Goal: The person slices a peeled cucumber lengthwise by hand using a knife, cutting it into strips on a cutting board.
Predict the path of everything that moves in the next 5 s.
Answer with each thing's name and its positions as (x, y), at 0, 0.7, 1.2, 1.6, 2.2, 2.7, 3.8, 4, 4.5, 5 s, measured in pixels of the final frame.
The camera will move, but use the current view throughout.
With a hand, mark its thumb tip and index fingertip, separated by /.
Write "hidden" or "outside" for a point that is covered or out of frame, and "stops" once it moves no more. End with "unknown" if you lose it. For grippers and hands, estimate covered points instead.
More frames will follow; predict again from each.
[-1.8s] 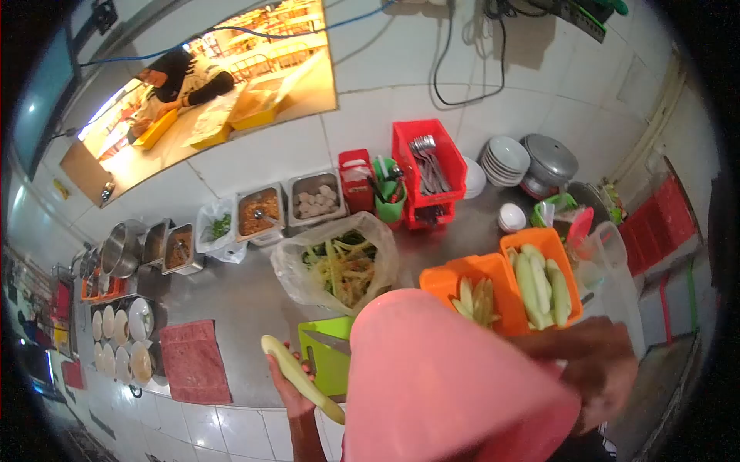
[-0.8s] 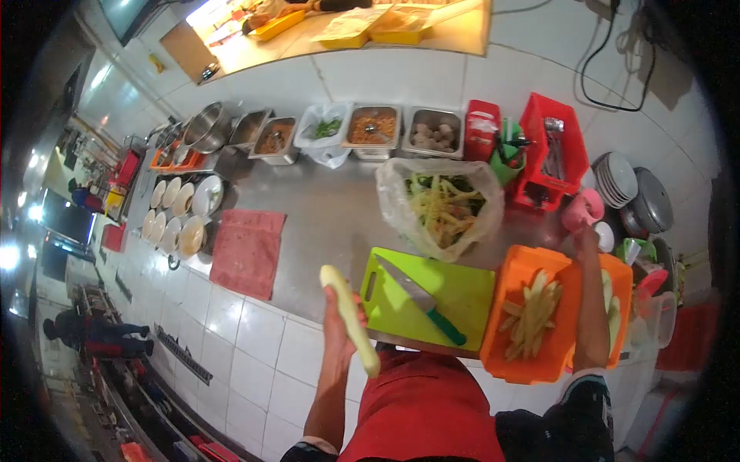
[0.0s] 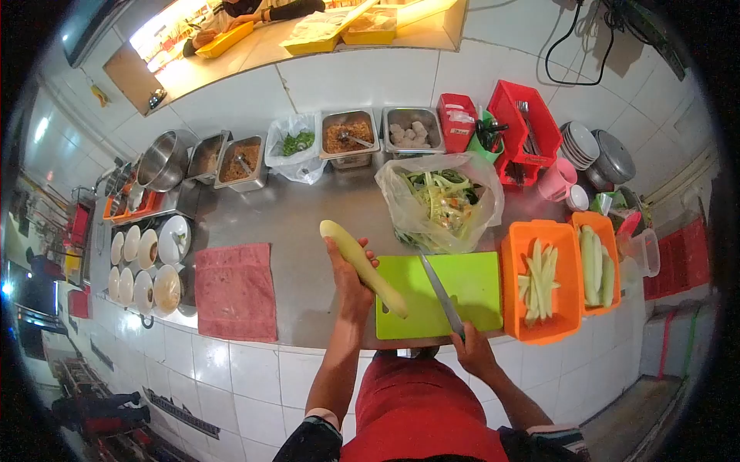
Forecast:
green-handled knife: (446, 303) (450, 313) (457, 322) (453, 325) (457, 322) (455, 317) (461, 309) (461, 304) (460, 307) (456, 318)
peeled cucumber: (364, 268) (379, 224) (395, 232) (400, 235) (416, 235) (430, 250) (461, 271) (461, 268) (482, 293) (463, 297)
left hand: (325, 239)/(352, 236) (330, 189)/(362, 193) (347, 188)/(378, 192) (353, 191)/(388, 197) (370, 183)/(410, 194) (383, 197)/(423, 206) (410, 211)/(453, 208) (411, 209)/(450, 205) (434, 214)/(441, 173) (411, 224)/(413, 194)
right hand: (456, 335)/(460, 323) (466, 351)/(472, 339) (473, 360)/(477, 345) (472, 365)/(473, 361) (473, 363)/(477, 360) (469, 359)/(474, 344) (472, 355)/(477, 345) (472, 352)/(477, 342) (467, 353)/(473, 336) (459, 360)/(466, 338)

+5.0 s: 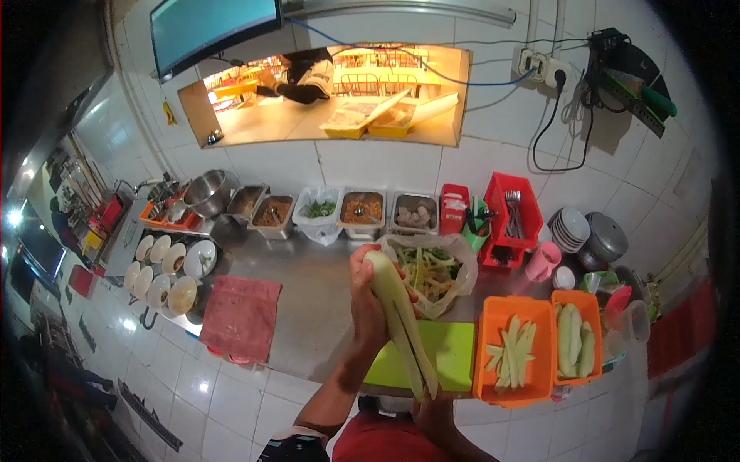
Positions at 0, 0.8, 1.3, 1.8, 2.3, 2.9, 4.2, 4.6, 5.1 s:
green-handled knife: (417, 364) (416, 369) (412, 386) (417, 387) (447, 391) (415, 329) (414, 345) (415, 344) (418, 339)
peeled cucumber: (401, 321) (406, 349) (406, 371) (404, 377) (387, 351) (375, 307) (385, 287) (392, 295) (403, 309)
peeled cucumber half: hidden hidden hidden hidden (409, 339) (426, 346) stops
left hand: (367, 262)/(378, 248) (378, 300)/(394, 292) (411, 344)/(397, 341) (412, 369)/(386, 356) (388, 333)/(388, 333) (348, 286)/(382, 284) (349, 261)/(375, 252) (357, 268)/(385, 261) (367, 276)/(396, 271)
right hand: (413, 398)/(420, 378) (410, 401)/(418, 378) (407, 407)/(415, 390) (407, 409)/(416, 392) (449, 417)/(456, 417) (396, 364)/(401, 355) (415, 382)/(419, 376) (414, 377)/(418, 371) (417, 369)/(421, 362)

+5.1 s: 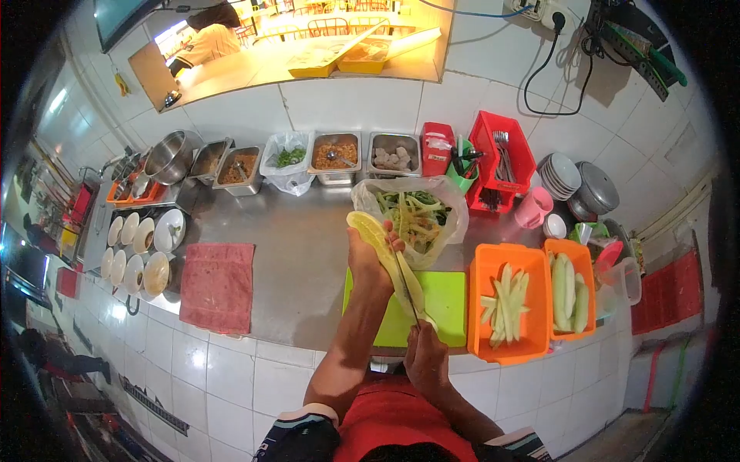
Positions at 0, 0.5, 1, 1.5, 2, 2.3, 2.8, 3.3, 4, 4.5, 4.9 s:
green-handled knife: (409, 298) (415, 297) (413, 273) (407, 285) (414, 295) hidden hidden hidden hidden hidden hidden
peeled cucumber: (390, 263) (397, 264) (388, 241) (388, 249) (397, 271) (395, 272) (392, 287) (391, 330) (389, 328) (389, 319) (388, 320)
left hand: (346, 229)/(378, 220) (350, 226)/(395, 223) (323, 187)/(363, 170) (332, 191)/(347, 171) (343, 216)/(360, 195) (334, 208)/(369, 211) (337, 233)/(369, 235) (372, 311)/(387, 319) (399, 352)/(416, 332) (416, 324)/(403, 326) (413, 325)/(403, 326)
right hand: (412, 333)/(415, 325) (415, 337)/(419, 325) (417, 326)/(420, 314) (413, 320)/(415, 312) (408, 328)/(413, 307) (410, 318)/(409, 306) (403, 319)/(404, 310) (399, 352)/(401, 332) (402, 358)/(403, 356) (410, 370)/(417, 363) (403, 367)/(410, 353)

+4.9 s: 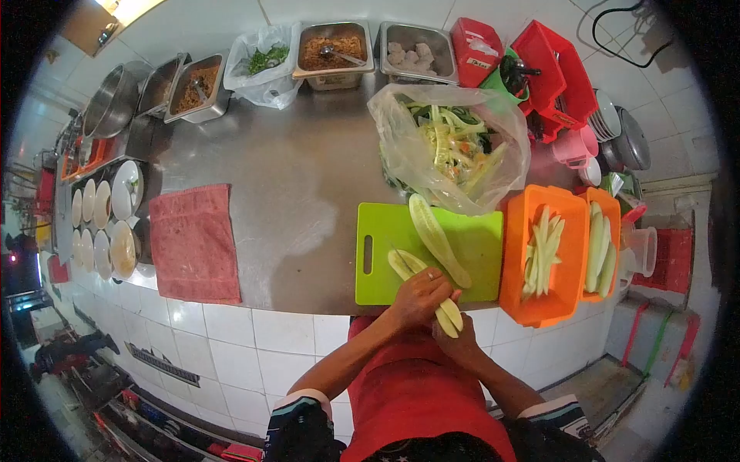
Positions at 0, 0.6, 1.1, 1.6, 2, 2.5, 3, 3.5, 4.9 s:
green-handled knife: hidden hidden (448, 330) (490, 310) (515, 318) (469, 272) (454, 255) (452, 248) (457, 263)
peeled cucumber: (427, 291) (419, 293) (413, 277) (404, 270) stops
peeled cucumber half: (438, 241) (438, 241) (438, 241) (438, 241) (441, 262) stops
left hand: (455, 294)/(442, 295) (449, 305)/(436, 300) (434, 300)/(430, 293) (419, 295)/(452, 255) (429, 267)/(443, 252) (408, 243)/(422, 210) (407, 238)/(421, 220) (411, 249)/(430, 224) (413, 251)/(432, 232)
right hand: (430, 327)/(437, 308) (430, 319)/(434, 313) (452, 341)/(462, 339) (505, 352)/(512, 352) (526, 347)/(525, 316) (494, 299)/(478, 256) (479, 281)/(461, 241) (473, 269)/(455, 236) (487, 293)/(464, 259)

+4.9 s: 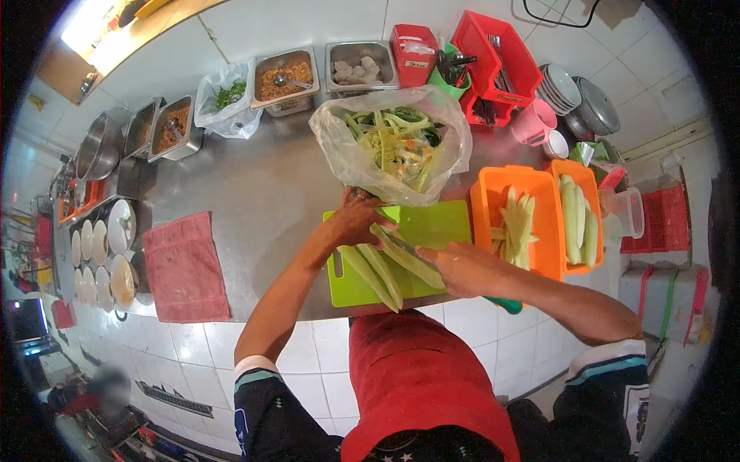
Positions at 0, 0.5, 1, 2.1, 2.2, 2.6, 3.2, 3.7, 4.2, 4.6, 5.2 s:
green-handled knife: (414, 252) (426, 262) (438, 272) (466, 298) (470, 301) (490, 312) (436, 304) (388, 281) (385, 273) (381, 258) (380, 249)
peeled cucumber: (372, 273) (372, 273) (372, 273) (372, 273) (372, 273) (372, 273) (371, 264) (360, 255) (364, 261) stops
peeled cucumber half: (407, 258) (411, 264) (415, 262) (417, 264) (417, 264) (423, 251) (419, 243) stops
left hand: (379, 250)/(394, 229) (389, 259)/(403, 241) (398, 269)/(413, 255) (410, 277)/(423, 262) (410, 277)/(423, 262) (424, 266)/(433, 253) (357, 269)/(336, 254) (360, 262)/(342, 235) (353, 251)/(344, 234) stops
right hand: (449, 276)/(421, 247) (461, 286)/(436, 259) (481, 296)/(450, 270) (502, 324)/(482, 300) (505, 329)/(486, 305) (520, 344)/(505, 316) (453, 330)/(452, 315) (401, 306)/(402, 291) (400, 299)/(396, 272) (403, 287)/(392, 258) (410, 278)/(394, 247)

